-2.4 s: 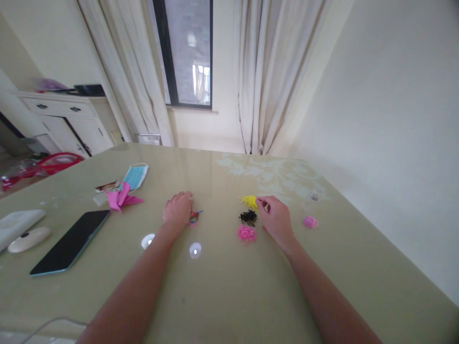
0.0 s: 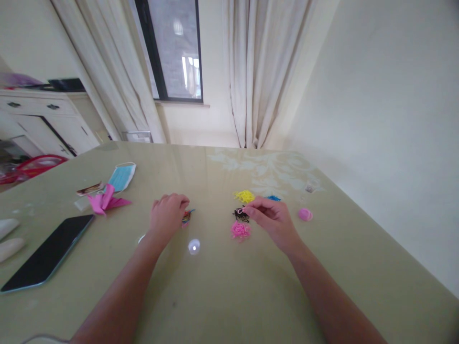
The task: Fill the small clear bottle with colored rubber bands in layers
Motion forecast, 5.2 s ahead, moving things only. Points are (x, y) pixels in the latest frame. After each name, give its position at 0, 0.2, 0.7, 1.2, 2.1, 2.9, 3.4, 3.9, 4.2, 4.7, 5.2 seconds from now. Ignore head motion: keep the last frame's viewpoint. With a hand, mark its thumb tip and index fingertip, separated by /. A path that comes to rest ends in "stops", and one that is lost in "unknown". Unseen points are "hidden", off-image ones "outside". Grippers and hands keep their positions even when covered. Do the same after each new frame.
pink rubber band: (242, 210) (246, 209) (241, 211) (238, 223) hidden hidden hidden hidden hidden hidden hidden
blue rubber band: hidden hidden hidden (218, 207) (231, 216) (232, 215) (274, 182) (268, 199) hidden hidden hidden
left hand: (185, 202)/(187, 204) (189, 206)/(190, 209) (192, 206)/(193, 209) (219, 204)/(218, 201) (230, 216)/(227, 217) (229, 216)/(228, 215) (191, 209)/(188, 211) (187, 208)/(188, 211) (187, 204)/(191, 207) (189, 201)/(193, 201) (231, 221)/(227, 215)
right hand: (245, 209)/(242, 213) (250, 206)/(249, 214) (244, 211)/(243, 215) (242, 221)/(237, 225) (236, 220)/(231, 217) (238, 218)/(235, 218) (278, 185)/(277, 185) (271, 199)/(269, 200) (271, 194)/(271, 196) (250, 204)/(248, 206) (232, 220)/(229, 219)

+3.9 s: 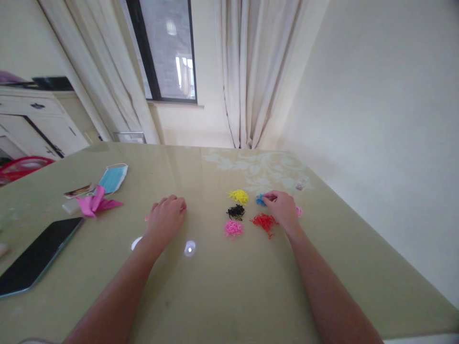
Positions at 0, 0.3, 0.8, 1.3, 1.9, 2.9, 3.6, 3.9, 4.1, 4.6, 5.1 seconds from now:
red rubber band: hidden hidden hidden (222, 216) (224, 213) (227, 218) (228, 218) (228, 218) (228, 218) (232, 213) (252, 209)
left hand: (181, 208)/(182, 211) (181, 204)/(185, 207) (183, 201)/(187, 201) (224, 219)/(221, 214) (224, 214)/(223, 214) (224, 216)/(224, 218) (225, 216)/(223, 223) (224, 216)/(224, 221) (224, 217)/(224, 221) (216, 206)/(219, 207) (181, 212)/(183, 212)
right hand: (264, 198)/(263, 198) (264, 193)/(264, 195) (243, 203)/(241, 204) (226, 218)/(222, 218) (229, 213)/(226, 217) (231, 219)/(228, 223) (232, 217)/(230, 224) (232, 219)/(229, 222) (232, 219)/(229, 222) (236, 214)/(231, 213) (256, 208)/(254, 211)

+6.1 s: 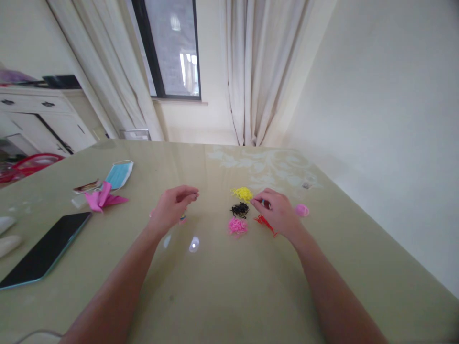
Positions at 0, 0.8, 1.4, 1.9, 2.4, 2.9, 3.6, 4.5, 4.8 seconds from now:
black rubber band: hidden (227, 211) (228, 209) (229, 207) (242, 204) hidden hidden hidden hidden
black rubber band: hidden hidden hidden hidden hidden hidden (205, 199) (234, 210) (234, 210)
left hand: (199, 195)/(198, 193) (226, 210)/(224, 213) (226, 207)/(227, 210) (188, 205)/(187, 205) (182, 203)/(184, 208) (184, 197)/(188, 198) (206, 196)/(204, 198) (229, 212)/(230, 211) (231, 214)/(231, 211)
right hand: (252, 200)/(252, 207) (231, 214)/(227, 218) (233, 210)/(230, 216) (234, 211)/(232, 216) (246, 203)/(243, 205) (248, 201)/(244, 202) (239, 204)/(237, 204) (240, 207)/(238, 215) (238, 208)/(236, 217)

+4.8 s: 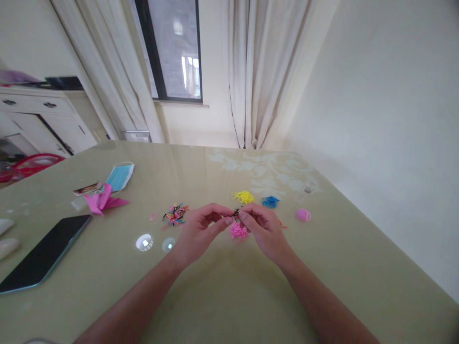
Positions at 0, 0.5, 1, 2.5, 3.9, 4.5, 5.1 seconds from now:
black rubber band: (236, 215) (235, 214) (245, 207) hidden hidden hidden hidden
black rubber band: hidden hidden hidden (231, 215) (241, 210) hidden hidden
left hand: (233, 219)/(233, 216) (230, 215)/(231, 217) (184, 209)/(181, 212) (229, 216)/(229, 214) (187, 206)/(188, 209) (188, 196)/(192, 196) (215, 202)/(212, 199)
right hand: (240, 213)/(238, 222) (239, 212)/(239, 228) (246, 205)/(244, 210) (237, 217)/(233, 220) (243, 210)/(241, 211) (243, 209)/(240, 211) (233, 215)/(231, 212)

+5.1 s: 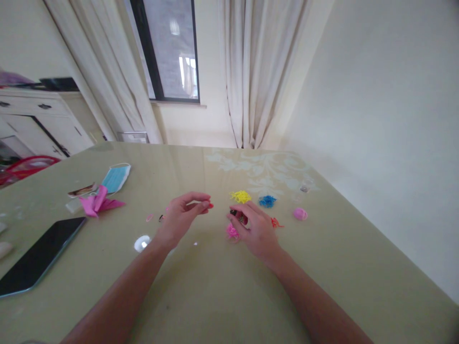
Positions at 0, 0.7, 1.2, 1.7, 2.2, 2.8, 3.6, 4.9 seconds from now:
red rubber band: (211, 206) (231, 212) (250, 208) hidden hidden hidden hidden hidden
red rubber band: hidden hidden hidden (207, 207) (219, 212) (226, 216) (227, 214) hidden
left hand: (211, 202)/(209, 199) (206, 206)/(210, 207) (184, 212)/(187, 217) (208, 203)/(209, 203) (219, 208)/(218, 210) (225, 216)/(226, 214) (225, 215)/(224, 218) (184, 206)/(185, 209)
right hand: (230, 214)/(228, 211) (235, 210)/(232, 218) (252, 204)/(251, 211) (267, 213)/(267, 216) (264, 215)/(265, 218) (228, 218)/(228, 222) (236, 214)/(228, 225) (260, 200)/(260, 204)

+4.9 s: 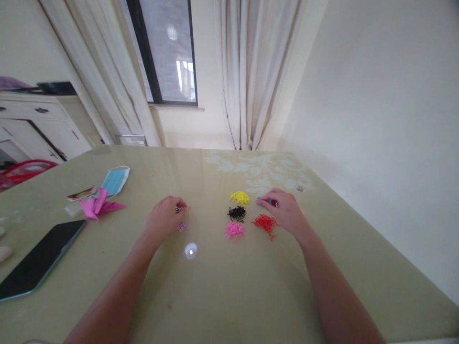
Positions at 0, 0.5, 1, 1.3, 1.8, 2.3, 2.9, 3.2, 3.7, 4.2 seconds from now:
pink rubber band: hidden hidden (219, 213) (228, 220) (233, 215) (231, 221) (231, 223) (231, 217) (235, 226) hidden
left hand: (184, 207)/(185, 211) (190, 199)/(189, 198) (223, 215)/(220, 213) (229, 223)/(228, 221) (228, 223)/(230, 211) (230, 222)/(227, 223) (226, 216)/(225, 220) (194, 212)/(195, 207) (187, 211)/(192, 213) (202, 201)/(204, 204)
right hand: (258, 200)/(258, 204) (243, 208)/(244, 213) (230, 223)/(231, 215) (233, 224)/(231, 228) (238, 222)/(238, 234) (237, 225)/(235, 236) (238, 225)/(234, 236) (236, 217)/(231, 221) (237, 225)/(231, 226) (234, 217)/(231, 220)

